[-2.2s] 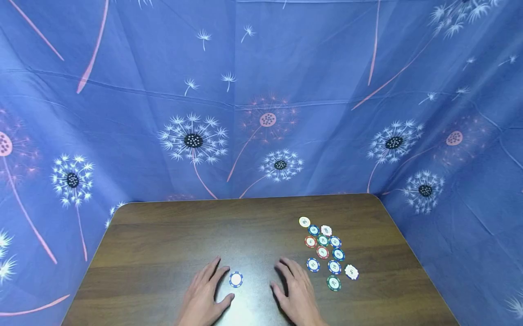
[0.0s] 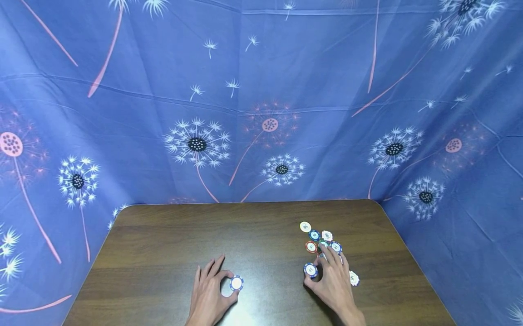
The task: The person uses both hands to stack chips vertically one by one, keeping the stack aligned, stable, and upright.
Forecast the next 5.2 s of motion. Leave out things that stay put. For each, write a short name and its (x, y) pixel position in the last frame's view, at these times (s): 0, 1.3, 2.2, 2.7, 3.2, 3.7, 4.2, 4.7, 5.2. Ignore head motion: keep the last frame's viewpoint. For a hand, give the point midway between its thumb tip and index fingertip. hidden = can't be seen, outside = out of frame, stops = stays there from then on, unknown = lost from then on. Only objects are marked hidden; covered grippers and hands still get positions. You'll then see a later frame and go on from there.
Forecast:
blue poker chip: (311, 270) (249, 280) (241, 280) (239, 282) stops
right hand: (318, 274) (253, 285) (253, 280) (251, 284) (249, 287) (247, 288) (255, 284) (286, 286) (320, 289)

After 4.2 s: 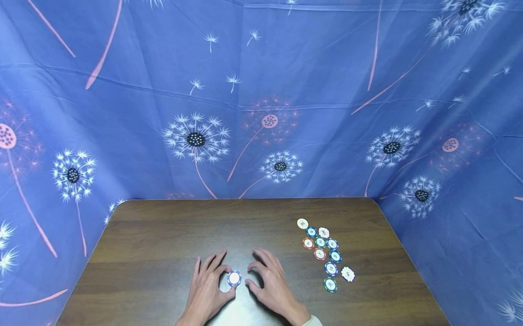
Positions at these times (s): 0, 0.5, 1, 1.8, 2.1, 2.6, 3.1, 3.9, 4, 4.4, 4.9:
green poker chip: (331, 284) (331, 284) (331, 284) (331, 284) (331, 284) (329, 283) (329, 283) (328, 286) (327, 286) (318, 282) (299, 276)
right hand: (252, 280) (283, 282) (316, 285) (338, 291) (339, 291) (338, 291) (339, 292) (337, 294) (336, 293) (328, 290) (308, 282)

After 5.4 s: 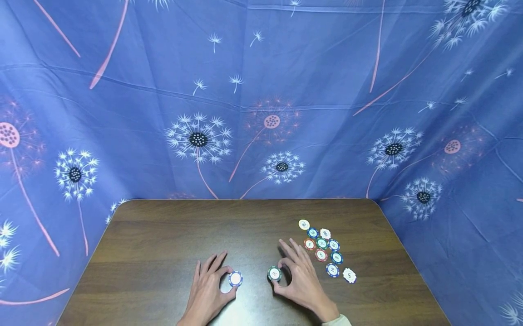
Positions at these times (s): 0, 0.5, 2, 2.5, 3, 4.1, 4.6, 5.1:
green poker chip: (275, 273) (253, 276) (239, 276) stops
right hand: (282, 280) (259, 282) (251, 275) (249, 280) (249, 282) (269, 278) (294, 284) (318, 290)

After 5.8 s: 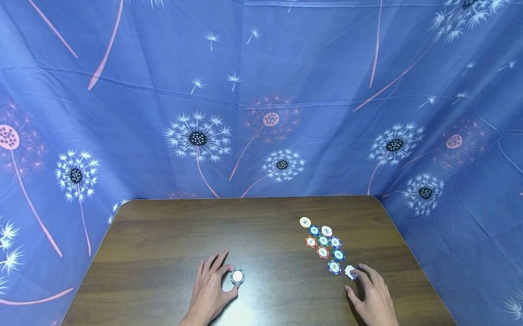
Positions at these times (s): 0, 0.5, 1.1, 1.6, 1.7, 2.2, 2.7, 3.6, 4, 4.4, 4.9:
white poker chip: (351, 272) (351, 272) (351, 272) (351, 272) (351, 272) (352, 274) (351, 274) (344, 274) (332, 270) (311, 269) (285, 272)
right hand: (356, 284) (361, 278) (360, 277) (360, 279) (360, 279) (360, 280) (360, 281) (353, 281) (340, 277) (321, 276) (293, 279)

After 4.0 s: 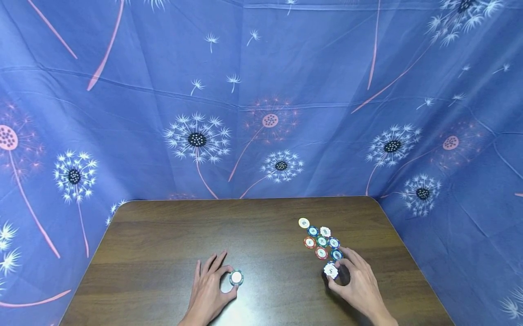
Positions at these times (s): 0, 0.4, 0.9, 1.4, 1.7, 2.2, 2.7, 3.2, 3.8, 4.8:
white poker chip: (331, 270) (310, 269) (284, 273) (260, 276) (252, 276) (244, 274) (240, 275) stops
right hand: (339, 277) (320, 276) (292, 280) (267, 282) (257, 281) (250, 280) (247, 282) (253, 275) (251, 278) (250, 279)

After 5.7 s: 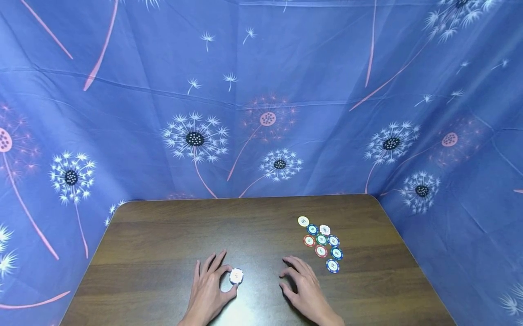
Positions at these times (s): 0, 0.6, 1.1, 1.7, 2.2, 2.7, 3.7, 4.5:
blue poker chip: (333, 265) (333, 265) (333, 265) (332, 265) (332, 267) (334, 271) (323, 283) (282, 281)
right hand: (286, 284) (333, 270) (341, 271) (341, 272) (341, 274) (343, 279) (331, 289) (290, 287)

